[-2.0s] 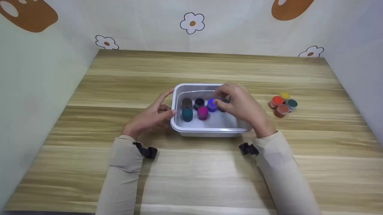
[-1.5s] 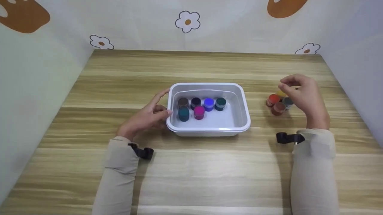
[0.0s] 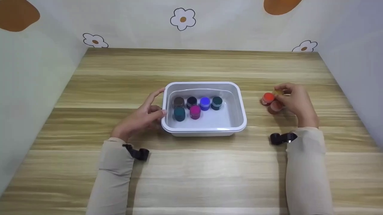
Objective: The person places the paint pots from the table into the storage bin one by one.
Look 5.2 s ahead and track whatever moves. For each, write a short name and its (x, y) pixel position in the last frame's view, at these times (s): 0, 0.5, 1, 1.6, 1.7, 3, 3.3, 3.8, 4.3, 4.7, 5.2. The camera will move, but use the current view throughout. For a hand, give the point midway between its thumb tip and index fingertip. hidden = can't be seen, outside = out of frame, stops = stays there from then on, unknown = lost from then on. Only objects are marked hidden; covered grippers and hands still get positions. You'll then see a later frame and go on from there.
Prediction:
yellow paint pot: (278, 93) (279, 87) (240, 84) (212, 107) (211, 107) (206, 111) stops
right hand: (272, 95) (274, 86) (237, 85) (207, 110) (206, 111) (202, 114) (202, 114) (237, 87) (275, 88) (281, 98) (279, 101)

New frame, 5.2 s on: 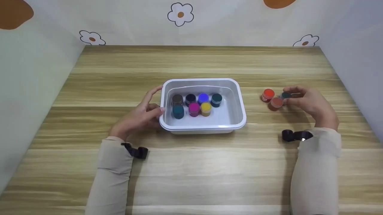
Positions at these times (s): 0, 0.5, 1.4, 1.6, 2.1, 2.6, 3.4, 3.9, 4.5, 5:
dark green paint pot: (285, 97) (290, 91) (232, 88) (223, 95) (217, 103) (217, 107) stops
right hand: (279, 98) (286, 91) (229, 90) (220, 98) (215, 106) (213, 110) (214, 109) (262, 79) (267, 90) (262, 95)

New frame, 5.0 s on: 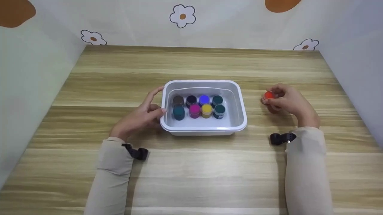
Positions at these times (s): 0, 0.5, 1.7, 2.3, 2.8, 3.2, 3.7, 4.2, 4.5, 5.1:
bright orange paint pot: (268, 97) (270, 91) (186, 115) (180, 121) stops
right hand: (263, 98) (264, 92) (181, 118) (176, 124) (176, 124) (176, 122) (197, 99) (242, 80) (261, 88) (271, 106)

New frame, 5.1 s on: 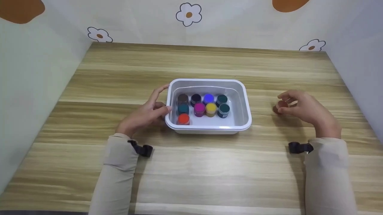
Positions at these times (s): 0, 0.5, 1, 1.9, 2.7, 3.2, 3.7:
reddish-brown paint pot: (280, 107) (280, 107) (278, 100) (210, 109) (204, 116) stops
right hand: (276, 106) (277, 107) (274, 100) (205, 112) (198, 121) stops

